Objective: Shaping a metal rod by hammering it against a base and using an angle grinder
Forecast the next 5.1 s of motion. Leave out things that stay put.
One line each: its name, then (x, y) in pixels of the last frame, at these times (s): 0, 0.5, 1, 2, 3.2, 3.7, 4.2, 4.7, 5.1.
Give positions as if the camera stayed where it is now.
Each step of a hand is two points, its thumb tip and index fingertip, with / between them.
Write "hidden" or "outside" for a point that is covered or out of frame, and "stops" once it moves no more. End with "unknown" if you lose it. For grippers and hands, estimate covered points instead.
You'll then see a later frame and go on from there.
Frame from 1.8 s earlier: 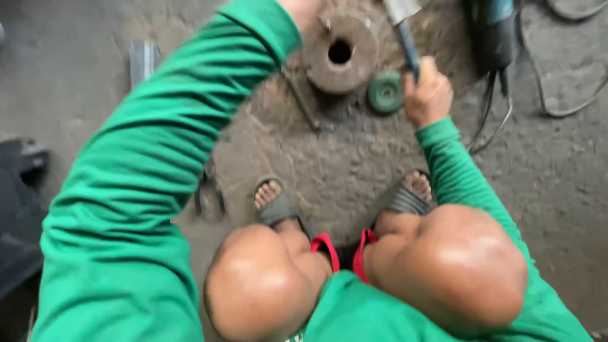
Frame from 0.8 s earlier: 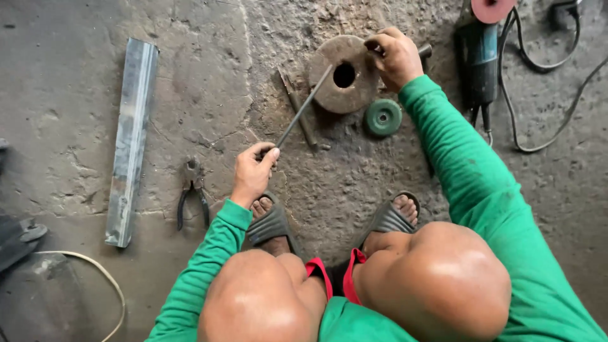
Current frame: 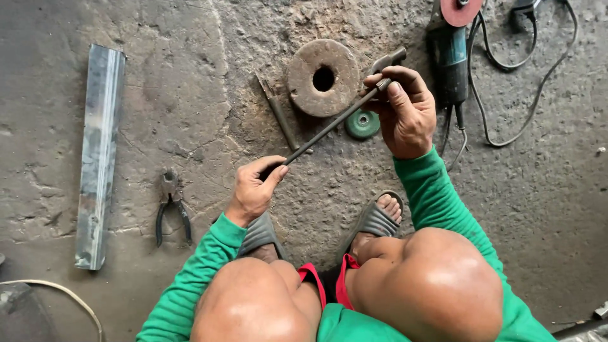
long thin metal rod: (313, 141) (317, 147) (307, 159) (332, 140) (294, 82) (294, 85) (296, 82) (294, 88) (325, 104)
claw hammer with blue handle: (388, 61) (388, 61) (388, 61) (388, 61) (402, 96) (358, 87) (371, 87) (362, 87) (395, 96)
small metal sleeve: (383, 85) (382, 98) (369, 123) (359, 128) (317, 49) (318, 51) (319, 54) (319, 56) (347, 79)
left hand: (285, 166)/(287, 161) (285, 173)/(287, 168) (289, 173)/(290, 166) (301, 159)/(298, 154) (280, 103)/(282, 115) (282, 103)/(282, 114) (281, 102)/(279, 115) (279, 101)/(278, 112) (298, 130)/(301, 141)
right hand: (394, 87)/(389, 73) (393, 98)/(390, 84) (381, 120)/(389, 104) (377, 127)/(365, 109) (401, 122)/(410, 116) (364, 108)/(371, 110) (370, 108)/(377, 109) (367, 108)/(377, 110) (386, 115)/(394, 97)

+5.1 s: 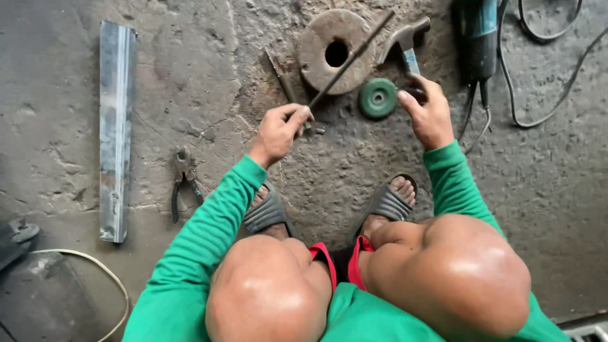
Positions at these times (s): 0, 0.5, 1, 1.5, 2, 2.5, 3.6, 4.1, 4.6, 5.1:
long thin metal rod: (336, 78) (345, 150) (352, 146) (349, 140) (333, 140) (343, 144) (298, 70) (301, 70) stops
claw hammer with blue handle: (413, 68) (417, 83) (417, 83) (417, 83) (417, 83) (417, 83) (414, 76) (411, 62) (387, 44) (414, 66)
small metal sleeve: (360, 50) (362, 157) (354, 147) (387, 158) (373, 166) (382, 169) (330, 26) stops
left hand: (308, 107)/(311, 118) (321, 141)/(327, 139) (324, 141)/(331, 137) (325, 136)/(328, 127) (314, 132)/(320, 126) (318, 134)/(323, 127) (281, 94)/(282, 106) stops
right hand: (402, 90)/(412, 69) (353, 173)/(353, 152) (343, 168)/(355, 145) (359, 189)/(392, 151) (366, 177)/(370, 156) (368, 180)/(391, 161) (405, 91)/(422, 76) (407, 84)/(406, 83) (384, 67)/(392, 63) (409, 83)/(420, 72)

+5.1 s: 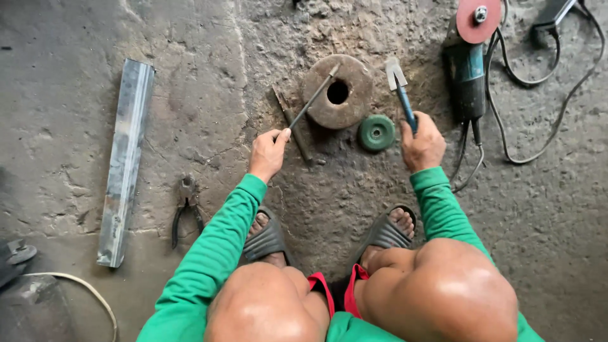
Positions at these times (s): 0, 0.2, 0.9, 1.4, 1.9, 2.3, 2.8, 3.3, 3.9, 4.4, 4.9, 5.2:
long thin metal rod: (306, 107) (322, 113) (338, 153) (335, 161) (335, 156) (338, 144) (350, 151) (353, 150) (335, 146) (348, 157) (352, 143) (345, 139)
claw hammer with blue handle: (407, 106) (420, 118) (401, 125) stops
small metal sleeve: (334, 70) (359, 77) (367, 151) (382, 162) (371, 156) (356, 143) (385, 141) (401, 131) (376, 132) (391, 131) (405, 115) (385, 131)
left hand: (286, 129)/(288, 139) (300, 138)/(303, 144) (317, 161)/(317, 155) (315, 165)/(314, 159) (316, 163)/(314, 157) (316, 153)/(317, 152) (320, 162)/(325, 169) (325, 169)/(326, 177) (317, 167)/(318, 172) (326, 182)/(321, 185) (325, 164)/(327, 166) (320, 162)/(325, 166)
right hand: (403, 120)/(412, 111) (412, 127)/(426, 113) (356, 163)/(363, 148) (366, 173)/(383, 144) (365, 164)/(380, 140) (349, 152)/(361, 135) (368, 150)/(377, 137) (413, 125)/(404, 116) (391, 131)/(383, 119) (413, 122)/(396, 112) (419, 108)/(397, 106) (357, 130)/(336, 133)

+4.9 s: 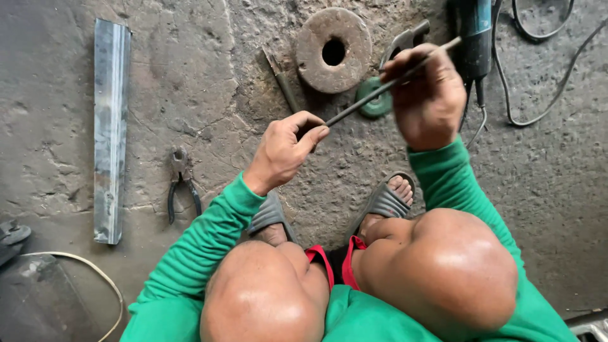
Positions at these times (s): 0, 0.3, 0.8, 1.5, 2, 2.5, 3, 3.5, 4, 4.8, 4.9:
long thin metal rod: (353, 107) (346, 103) (335, 115) (219, 72) (182, 83) stops
claw hammer with blue handle: (407, 44) (407, 44) (407, 44) (407, 44) (407, 44) (407, 44) (407, 44) (457, 41) (452, 110) (452, 126) (452, 126)
small metal sleeve: (414, 68) (391, 89) (363, 113) (338, 135) (354, 160) (343, 147) hidden hidden hidden hidden hidden
short metal pipe with pointed tip: (284, 85) (284, 85) (284, 85) (284, 85) (279, 87) (275, 78) (284, 48) (360, 11) (377, 5) outside outside
teal angle grinder with red disc: (472, 28) (472, 28) (472, 28) (472, 28) (472, 28) (472, 28) (472, 28) (472, 28) (472, 28) (510, 17) (552, 22)
left hand: (326, 127)/(329, 130) (321, 126)/(326, 130) (307, 139)/(311, 144) (206, 111)/(200, 101) (303, 104)/(281, 105) (288, 99)/(277, 97) (282, 74)/(283, 69) (319, 38)/(326, 21) (338, 32)/(348, 7) (359, 36)/(348, 8) (364, 33)/(351, 4)
right hand: (430, 59)/(405, 59) (361, 88)/(338, 92) (382, 67)/(359, 72) (333, 145)/(337, 139) (349, 167)/(363, 167) (338, 158)/(351, 156) (336, 134)/(331, 118) (417, 81)/(428, 59) (441, 129)/(446, 115) (488, 32)/(507, 8) (526, 43)/(533, 22)

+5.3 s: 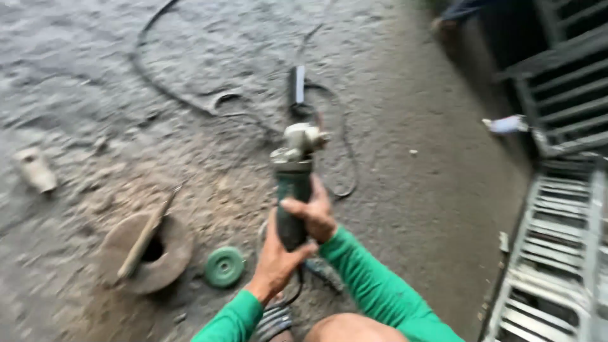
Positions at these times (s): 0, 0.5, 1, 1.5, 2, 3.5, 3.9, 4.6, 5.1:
teal angle grinder with red disc: (294, 185) (311, 201) (299, 201) stops
left hand: (311, 242)/(285, 206) (319, 267)/(326, 245) (300, 264)/(314, 251) stops
right hand: (287, 199)/(291, 174) (328, 202)/(291, 204) (313, 202)/(281, 205) (310, 200)/(281, 204) (308, 200)/(280, 206) stops

